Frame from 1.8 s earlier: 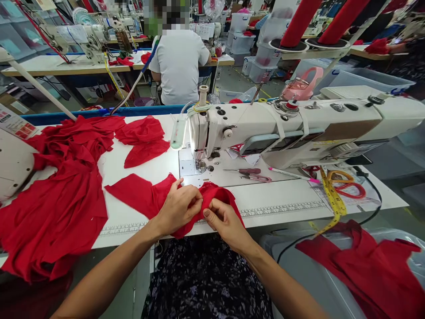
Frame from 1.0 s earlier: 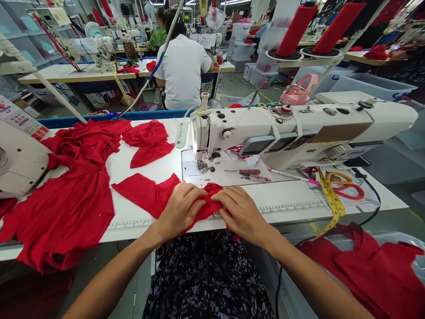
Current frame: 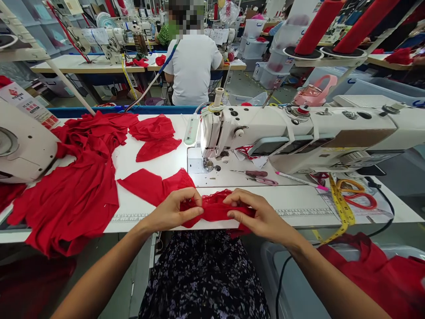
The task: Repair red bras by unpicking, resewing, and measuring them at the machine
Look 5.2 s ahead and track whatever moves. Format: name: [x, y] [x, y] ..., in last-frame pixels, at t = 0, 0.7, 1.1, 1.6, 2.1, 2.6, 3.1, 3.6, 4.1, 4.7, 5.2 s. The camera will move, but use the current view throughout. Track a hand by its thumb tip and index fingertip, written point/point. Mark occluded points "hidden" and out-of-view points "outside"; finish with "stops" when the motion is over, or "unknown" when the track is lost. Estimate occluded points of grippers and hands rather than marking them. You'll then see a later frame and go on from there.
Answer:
red lace bra: [207, 206] [209, 205] [208, 206] [208, 208] [198, 209] [176, 201] [169, 192] [178, 190] [174, 183] [177, 180] [178, 180]
left hand: [204, 208]/[199, 211] [204, 204]/[206, 208] [203, 203]/[206, 207] [205, 206]/[206, 208] [199, 224]/[202, 232] [168, 208]/[174, 210] [191, 171]/[190, 172] [199, 164]/[197, 160] [191, 179]/[201, 177] [195, 175]/[203, 173] [196, 173]/[204, 171]
right hand: [229, 211]/[226, 207] [218, 208]/[215, 202] [216, 209]/[217, 210] [219, 205]/[220, 209] [225, 222]/[218, 222] [189, 214]/[184, 217] [189, 181]/[196, 175] [204, 183]/[203, 182] [205, 182]/[204, 178] [212, 177]/[206, 176] [212, 178]/[206, 174]

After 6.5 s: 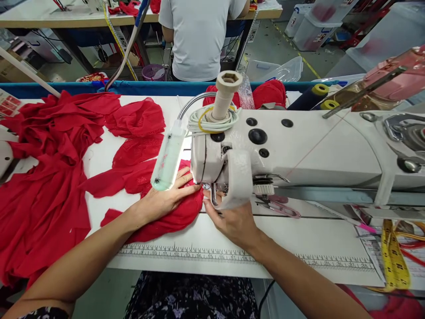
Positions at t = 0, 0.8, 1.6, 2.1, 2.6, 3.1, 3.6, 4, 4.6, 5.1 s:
red lace bra: [163, 202] [160, 204] [157, 193] [156, 190] [161, 188] [158, 193] [160, 193] [157, 194] [158, 194] [160, 191]
left hand: [183, 190]/[199, 188] [184, 192]/[199, 191] [190, 191]/[182, 203] [192, 193]/[191, 192] [193, 201]/[195, 201] [190, 206]/[196, 210] [193, 216]/[203, 210] [200, 223]/[198, 194] [200, 219]/[199, 194] [197, 211]/[199, 188]
right hand: [210, 200]/[208, 198] [225, 193]/[224, 204] [215, 200]/[208, 198] [180, 214]/[178, 206] unknown

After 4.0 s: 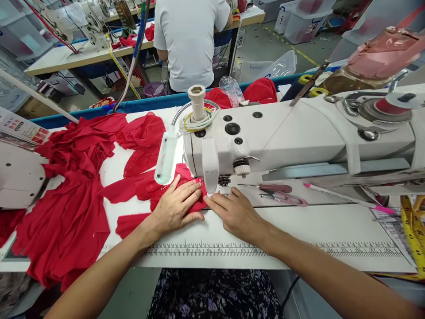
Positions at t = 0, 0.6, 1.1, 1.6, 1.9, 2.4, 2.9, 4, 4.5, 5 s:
left hand: [206, 218]/[202, 192] [206, 215]/[203, 192] [203, 208]/[203, 187] [205, 208]/[201, 191] [207, 215]/[207, 192] [207, 208]/[204, 189] [195, 204]/[203, 191] [198, 200]/[204, 200] [202, 205]/[207, 196] [198, 199]/[205, 192]
right hand: [222, 203]/[208, 202] [226, 202]/[208, 200] [227, 202]/[209, 200] [226, 200]/[206, 195] [226, 202]/[208, 197] [226, 198]/[203, 189] [230, 195]/[216, 195] [222, 201]/[210, 197] [223, 208]/[207, 206] [226, 204]/[203, 196]

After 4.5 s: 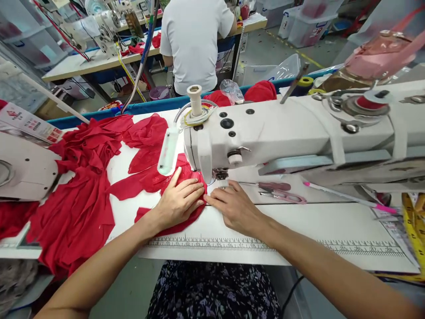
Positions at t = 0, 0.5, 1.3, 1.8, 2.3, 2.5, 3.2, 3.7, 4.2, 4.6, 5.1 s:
red lace bra: [170, 191] [171, 189] [172, 189] [172, 189] [161, 195] [162, 198] hidden [190, 255] [191, 217] [200, 226] [191, 225]
left hand: [202, 200]/[207, 191] [198, 195]/[205, 188] [197, 190]/[204, 183] [198, 183]/[201, 180] [191, 207]/[195, 201] [195, 216]/[185, 220] unknown
right hand: [223, 204]/[207, 202] [225, 201]/[204, 192] [227, 199]/[206, 189] [228, 197]/[215, 198] [231, 192]/[212, 188] [229, 193]/[212, 189] unknown

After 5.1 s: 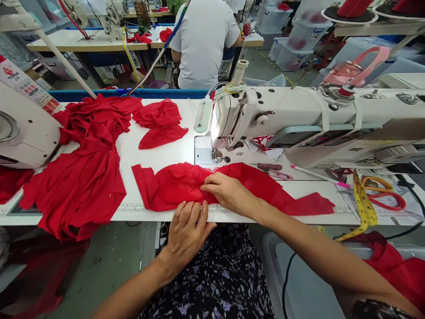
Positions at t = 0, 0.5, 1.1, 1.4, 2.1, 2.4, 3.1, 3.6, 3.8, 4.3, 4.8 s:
left hand: [212, 221]/[209, 203] [212, 219]/[212, 203] [207, 207]/[209, 195] [203, 184]/[199, 173] [217, 193]/[213, 191] [215, 196]/[213, 192] [218, 192]/[214, 187] [209, 189]/[203, 192] [207, 189]/[200, 190] [205, 214]/[210, 202] [211, 210]/[212, 195]
right hand: [212, 188]/[201, 191] [226, 200]/[216, 200] [228, 200]/[218, 196] [228, 193]/[221, 193] [224, 194]/[224, 195] [224, 194]/[224, 195] [224, 194]/[223, 195] [226, 195]/[214, 191] [227, 195]/[211, 190] [224, 197]/[209, 191] [225, 195]/[211, 187]

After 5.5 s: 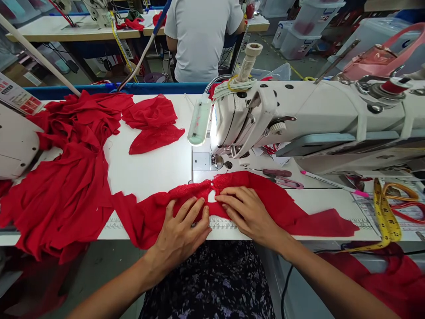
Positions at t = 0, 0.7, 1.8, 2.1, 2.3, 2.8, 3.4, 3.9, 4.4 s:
left hand: [207, 225]/[210, 210] [209, 224]/[213, 206] [213, 218]/[216, 209] [211, 218]/[215, 208] [212, 218]/[216, 207] [207, 182]/[201, 182] [204, 182]/[203, 176] [205, 187]/[213, 185] [208, 207]/[209, 179]
right hand: [226, 205]/[217, 198] [225, 212]/[221, 193] [220, 190]/[222, 190] [217, 192]/[217, 186] [218, 189]/[215, 176] [218, 199]/[212, 197] [217, 198]/[211, 189] [217, 197]/[210, 187] [217, 206]/[211, 183]

